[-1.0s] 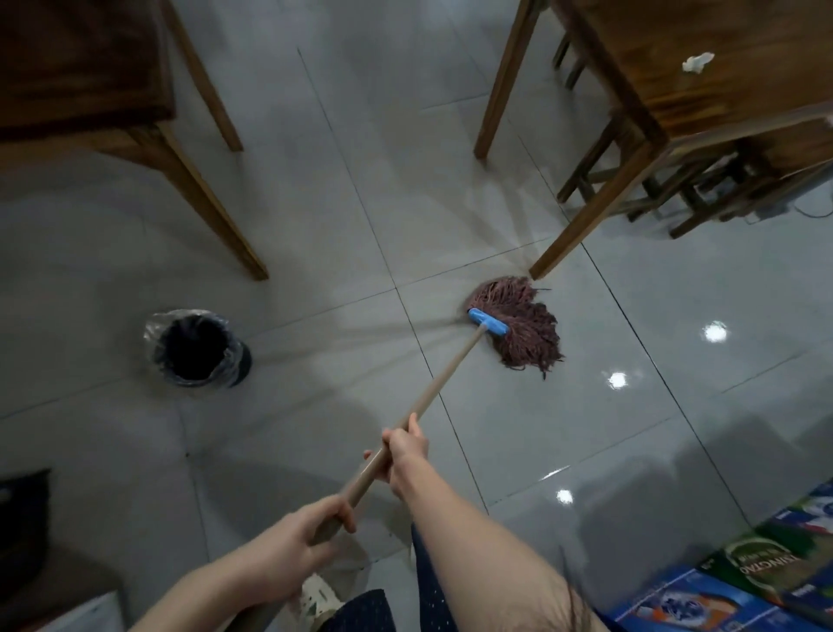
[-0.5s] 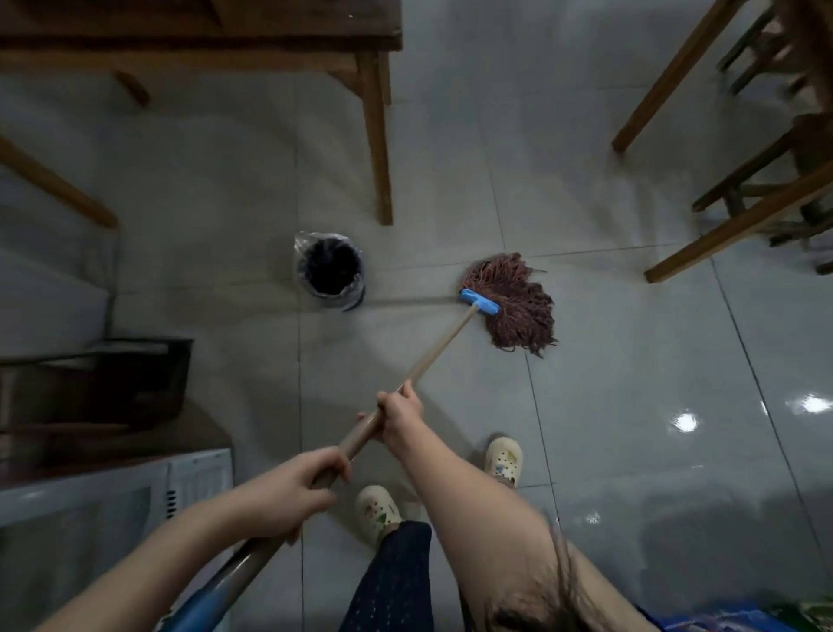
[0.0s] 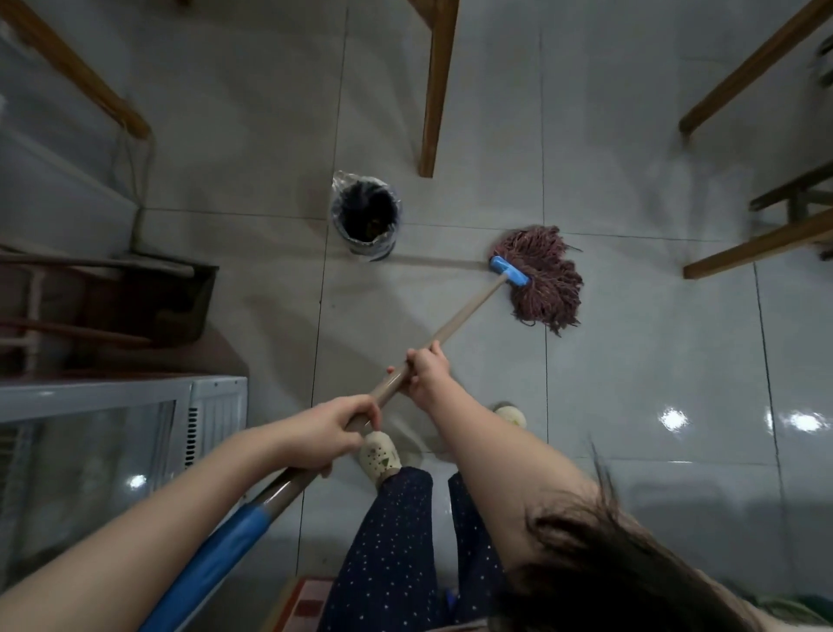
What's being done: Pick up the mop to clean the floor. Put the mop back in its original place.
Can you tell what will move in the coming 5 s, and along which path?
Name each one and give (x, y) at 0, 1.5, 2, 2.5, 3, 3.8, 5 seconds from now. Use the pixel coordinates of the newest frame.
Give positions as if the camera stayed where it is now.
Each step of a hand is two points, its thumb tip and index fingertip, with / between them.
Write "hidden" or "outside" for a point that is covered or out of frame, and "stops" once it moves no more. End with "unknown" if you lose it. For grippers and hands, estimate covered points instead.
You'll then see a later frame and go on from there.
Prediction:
string mop with blue-tipped handle: (424, 352) (523, 292) (615, 248) (616, 271) (540, 375) (380, 435) (463, 183)
left hand: (365, 438)/(383, 427) (493, 357)/(508, 349) (606, 300)/(618, 294) (602, 338)/(615, 330) (517, 469)/(528, 450) (282, 519)/(317, 505) (434, 56)/(424, 26)
right hand: (405, 362)/(435, 341) (499, 299)/(514, 286) (589, 255)/(596, 249) (584, 278)/(589, 269) (507, 372)/(518, 351) (381, 387)/(380, 399) (454, 234)/(443, 214)

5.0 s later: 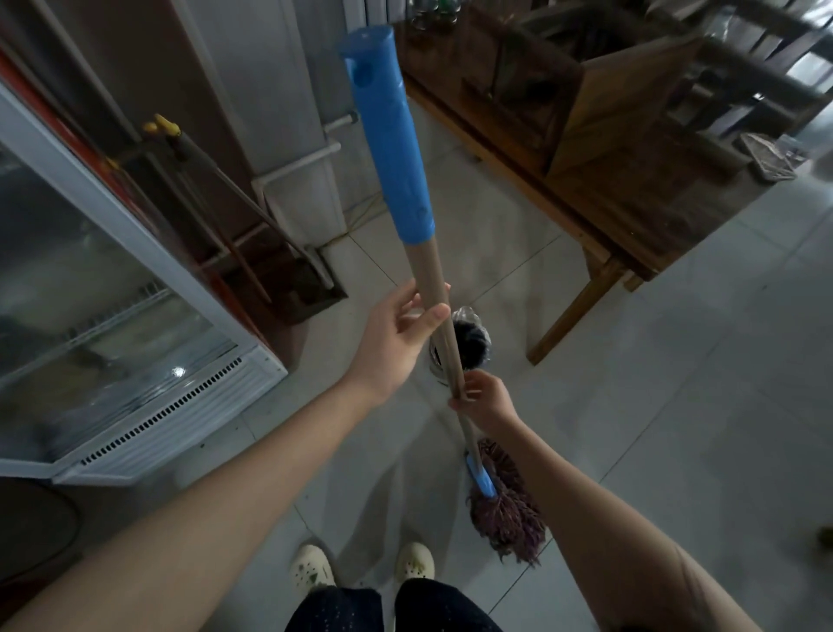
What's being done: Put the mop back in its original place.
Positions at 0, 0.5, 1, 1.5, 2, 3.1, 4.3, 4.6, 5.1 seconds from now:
string mop with blue-tipped handle: (456, 378) (429, 370) (383, 343) (333, 278) (236, 152) outside outside outside (305, 20)
left hand: (447, 305)/(451, 290) (391, 269)/(397, 250) (327, 211)/(331, 188) (293, 78)/(304, 47) outside outside outside outside outside
right hand: (450, 406)/(454, 387) (429, 392)/(442, 388) (388, 366)/(399, 354) (334, 311)/(348, 291) (267, 208)/(266, 189) (303, 27)/(302, 18) (317, 39)/(311, 32) (317, 40)/(311, 30) (307, 34)/(306, 34)

